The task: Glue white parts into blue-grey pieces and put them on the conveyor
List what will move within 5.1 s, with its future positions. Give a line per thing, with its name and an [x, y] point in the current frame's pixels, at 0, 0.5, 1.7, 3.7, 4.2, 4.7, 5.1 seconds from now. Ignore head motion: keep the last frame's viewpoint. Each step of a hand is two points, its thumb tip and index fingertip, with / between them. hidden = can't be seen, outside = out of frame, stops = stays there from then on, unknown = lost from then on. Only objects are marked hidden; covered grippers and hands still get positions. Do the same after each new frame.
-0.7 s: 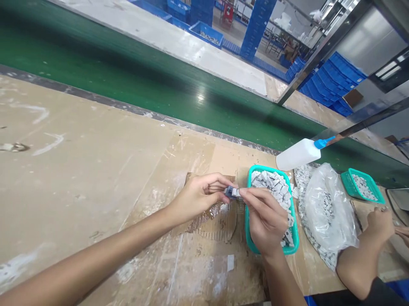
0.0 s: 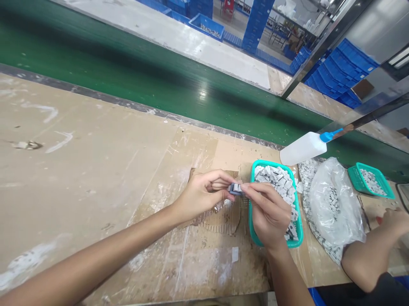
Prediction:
blue-grey plastic piece: [233, 190] [232, 192] [217, 183] hidden hidden [149, 72] [149, 72]
small white part: [237, 188] [235, 189] [221, 175] hidden hidden hidden hidden
left hand: [234, 194]/[235, 187] [234, 197]/[236, 189] [221, 187]/[221, 175] unknown
right hand: [254, 194]/[242, 188] [253, 196]/[238, 190] [256, 190]/[248, 173] unknown

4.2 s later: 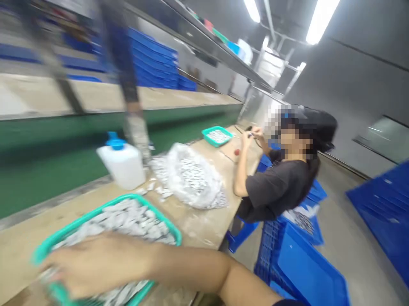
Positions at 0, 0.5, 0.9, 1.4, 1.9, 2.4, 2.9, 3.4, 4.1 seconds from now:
small white part: hidden hidden [20, 298] outside outside outside outside outside outside

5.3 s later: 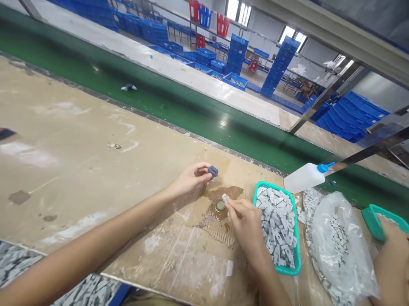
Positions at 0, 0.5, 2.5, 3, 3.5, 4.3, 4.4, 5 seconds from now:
blue-grey plastic piece: [213, 172] [226, 201] hidden hidden [204, 127] [191, 115] stops
blue-grey plastic piece: hidden hidden hidden hidden [308, 157] [308, 157] [305, 156] [331, 164]
small white part: hidden hidden hidden hidden hidden [261, 214] [262, 212] [285, 202]
left hand: [219, 178]/[216, 174] [221, 208]/[224, 202] unknown

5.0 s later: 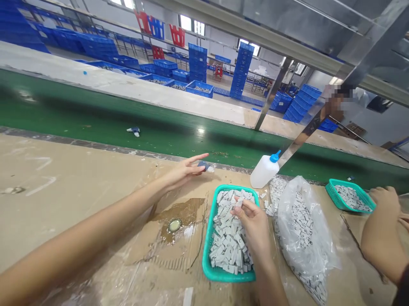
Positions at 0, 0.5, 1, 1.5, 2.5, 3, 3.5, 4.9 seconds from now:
blue-grey plastic piece: [204, 166] [11, 220] [2, 245] [39, 241] [25, 240] [117, 224] [119, 227] [156, 199]
small white part: [238, 204] [187, 220] [169, 227] [166, 228] [164, 225] [166, 217] [167, 220] [166, 191]
left hand: [207, 167]/[208, 156] [155, 191]/[157, 183] [154, 199]/[153, 194] [156, 199]/[158, 194] [158, 199]/[161, 200] [164, 231]/[169, 221] [164, 232]/[171, 222] [159, 196]/[162, 191]
right hand: [233, 205]/[234, 200] [186, 225]/[189, 219] [173, 235]/[170, 229] [171, 234]/[167, 229] [172, 231]/[163, 226] [181, 224]/[163, 216] [186, 228]/[159, 221] [217, 231]/[216, 223]

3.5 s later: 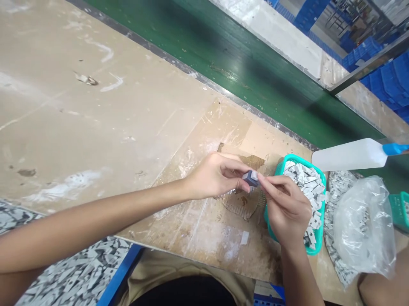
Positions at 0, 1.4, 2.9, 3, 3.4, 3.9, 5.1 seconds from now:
blue-grey plastic piece: [250, 178] [216, 141] hidden outside stops
small white part: [254, 175] [243, 139] hidden hidden hidden hidden hidden
left hand: [251, 186]/[257, 178] [241, 143]/[234, 136] [298, 46]/[304, 47] unknown
right hand: [268, 189]/[259, 177] [276, 197]/[274, 189] [285, 183]/[275, 179] [289, 186]/[279, 182] unknown

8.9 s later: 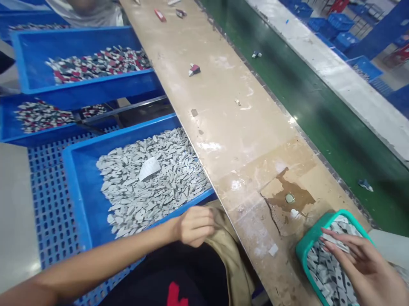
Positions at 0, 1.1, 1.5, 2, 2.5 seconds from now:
blue-grey plastic piece: [365, 184] [365, 184] [348, 158] [322, 148] [299, 153]
small white part: [335, 242] [308, 206] [307, 203] [303, 202] [303, 203]
left hand: [204, 229]/[209, 242] [303, 222]/[297, 227] [350, 160]/[349, 154] [326, 156]/[326, 145] [297, 152]/[307, 146]
right hand: [327, 245]/[329, 235] [307, 208]/[308, 202] [310, 213]/[306, 197] [307, 210]/[299, 197] [304, 208]/[300, 199]

